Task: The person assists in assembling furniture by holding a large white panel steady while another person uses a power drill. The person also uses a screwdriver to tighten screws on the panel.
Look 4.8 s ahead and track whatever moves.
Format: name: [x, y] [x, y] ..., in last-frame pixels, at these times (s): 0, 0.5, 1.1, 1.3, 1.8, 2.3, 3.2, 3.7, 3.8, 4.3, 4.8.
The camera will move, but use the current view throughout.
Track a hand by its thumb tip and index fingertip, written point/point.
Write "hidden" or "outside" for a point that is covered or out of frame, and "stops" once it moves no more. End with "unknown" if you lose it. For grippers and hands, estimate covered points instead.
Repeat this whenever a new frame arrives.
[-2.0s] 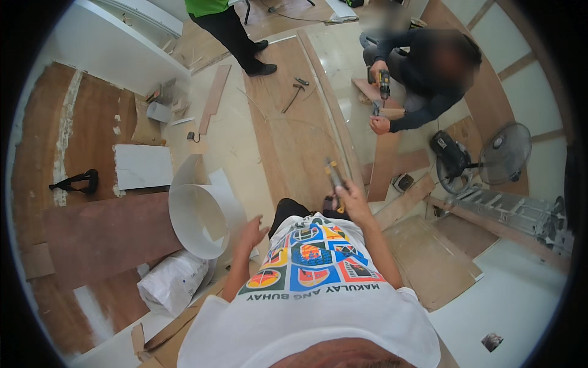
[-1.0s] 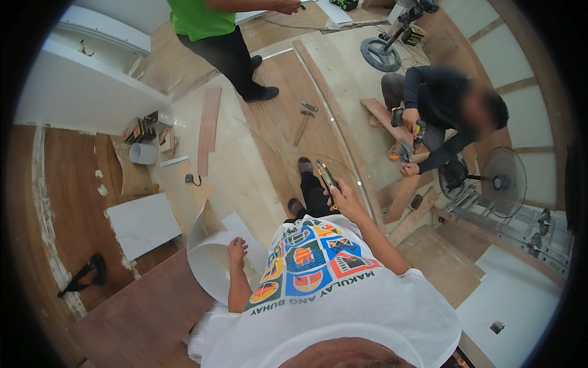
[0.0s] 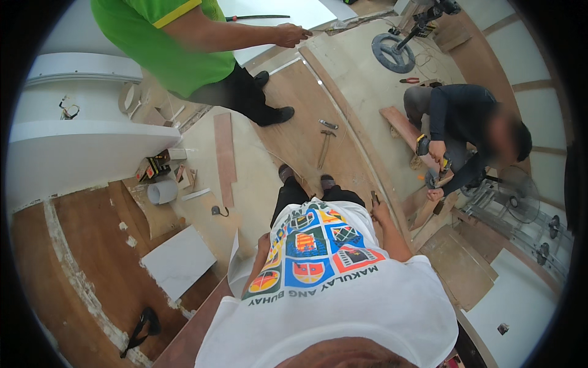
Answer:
black and yellow utility knife: [375, 200] [364, 205] [358, 202] [363, 196] [370, 198] [367, 196] stops
left hand: [272, 231]/[274, 234] [238, 189]/[240, 191] [252, 198]/[252, 199] [258, 202]/[258, 202] [275, 215]/[273, 215] stops
right hand: [372, 200]/[373, 205] [358, 212]/[364, 208] [353, 205]/[355, 206] [359, 200]/[362, 201] [367, 202]/[369, 201] [363, 202]/[367, 200] stops

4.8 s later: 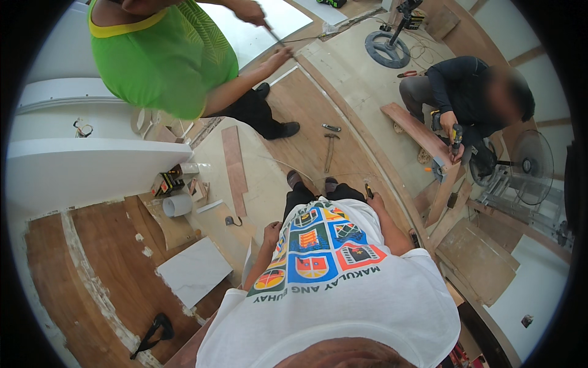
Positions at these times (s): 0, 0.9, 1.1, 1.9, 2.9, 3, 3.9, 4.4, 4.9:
black and yellow utility knife: [368, 191] [369, 192] [370, 193] [372, 193] [359, 191] [354, 193] [289, 183] [275, 172] [250, 176]
left hand: [281, 223]/[281, 223] [282, 224]/[282, 224] [284, 224]/[283, 224] [285, 223]/[284, 223] [273, 243]/[275, 244] [268, 247]/[270, 248] [227, 242]/[229, 243] [189, 191]/[193, 192] [173, 161]/[176, 161]
right hand: [366, 198]/[370, 195] [367, 199]/[371, 196] [368, 199]/[372, 196] [369, 200]/[373, 196] [358, 193]/[361, 195] [351, 198]/[354, 199] [286, 189]/[293, 187] [271, 177]/[279, 176] [245, 180]/[252, 181]

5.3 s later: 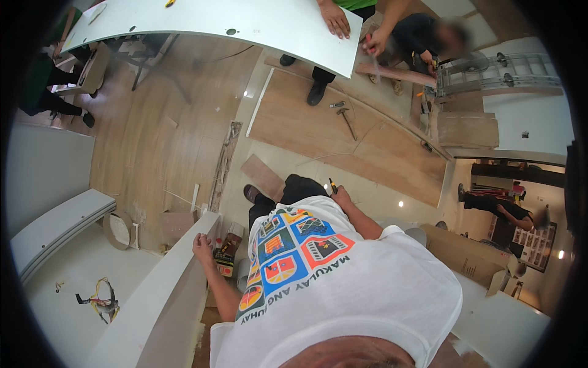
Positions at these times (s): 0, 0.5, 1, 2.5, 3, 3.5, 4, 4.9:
black and yellow utility knife: [334, 187] [325, 184] [337, 156] [381, 104] [379, 97] [379, 92] [364, 47] hidden
left hand: [202, 234]/[200, 233] [229, 230]/[227, 229] [229, 210]/[227, 208] [336, 90]/[341, 75] [328, 104]/[333, 94] [333, 110]/[337, 101] [287, 69]/[281, 81] [290, 56]/[283, 70]
right hand: [331, 194]/[336, 190] [321, 186]/[326, 185] [347, 140]/[334, 144] [382, 107]/[379, 102] [383, 100]/[375, 96] [377, 89]/[374, 86] [362, 47]/[359, 46] [356, 22]/[357, 22]

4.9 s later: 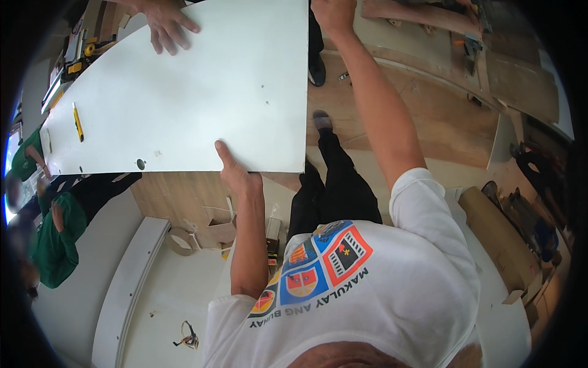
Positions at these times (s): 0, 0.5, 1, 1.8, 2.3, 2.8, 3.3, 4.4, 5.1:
black and yellow utility knife: hidden hidden hidden [312, 24] [345, 113] [337, 37] hidden hidden [357, 28]
right hand: outside [306, 121]/[302, 116] outside [311, 4]/[311, 1] [300, 86]/[298, 79] [324, 31]/[325, 34] [306, 1]/[307, 1] outside outside

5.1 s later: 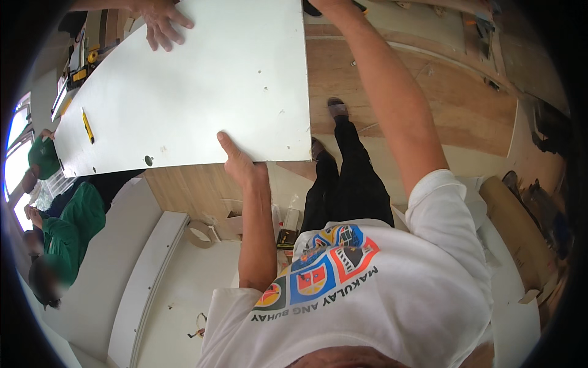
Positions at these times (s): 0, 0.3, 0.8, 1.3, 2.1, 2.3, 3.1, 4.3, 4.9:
black and yellow utility knife: [354, 6] [357, 28] hidden hidden [360, 59] hidden hidden [343, 24] [355, 110]
left hand: [218, 135]/[237, 134] [218, 131]/[237, 129] [218, 131]/[236, 129] [213, 138]/[229, 133] [219, 133]/[236, 127] [221, 133]/[236, 130] [222, 132]/[239, 127] [213, 132]/[228, 126] [221, 125]/[238, 123]
right hand: outside outside outside [305, 141]/[302, 135] [304, 33]/[303, 29] outside outside outside [308, 100]/[303, 96]

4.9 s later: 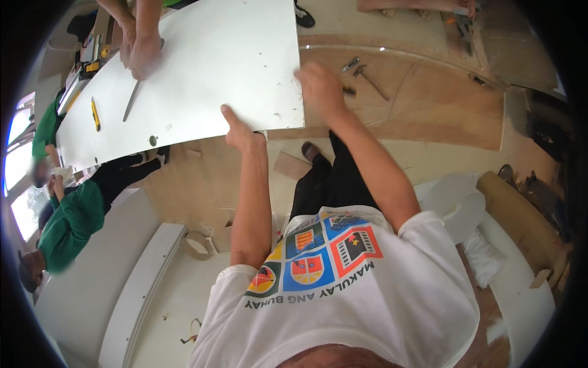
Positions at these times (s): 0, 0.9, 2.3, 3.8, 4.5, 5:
black and yellow utility knife: [344, 89] [180, 96] hidden hidden hidden hidden
metal file with red handle: [136, 89] [136, 89] [324, 116] [313, 109] [316, 110] [284, 70]
left hand: [224, 105]/[238, 109] [262, 136]/[270, 134] [225, 105]/[226, 106] [229, 105]/[226, 106] [229, 100]/[233, 104] [231, 94]/[234, 98]
right hand: [301, 80]/[297, 77] [148, 94]/[150, 90] [349, 121]/[352, 115] [343, 108]/[347, 103] [342, 108]/[347, 101] [317, 82]/[327, 79]

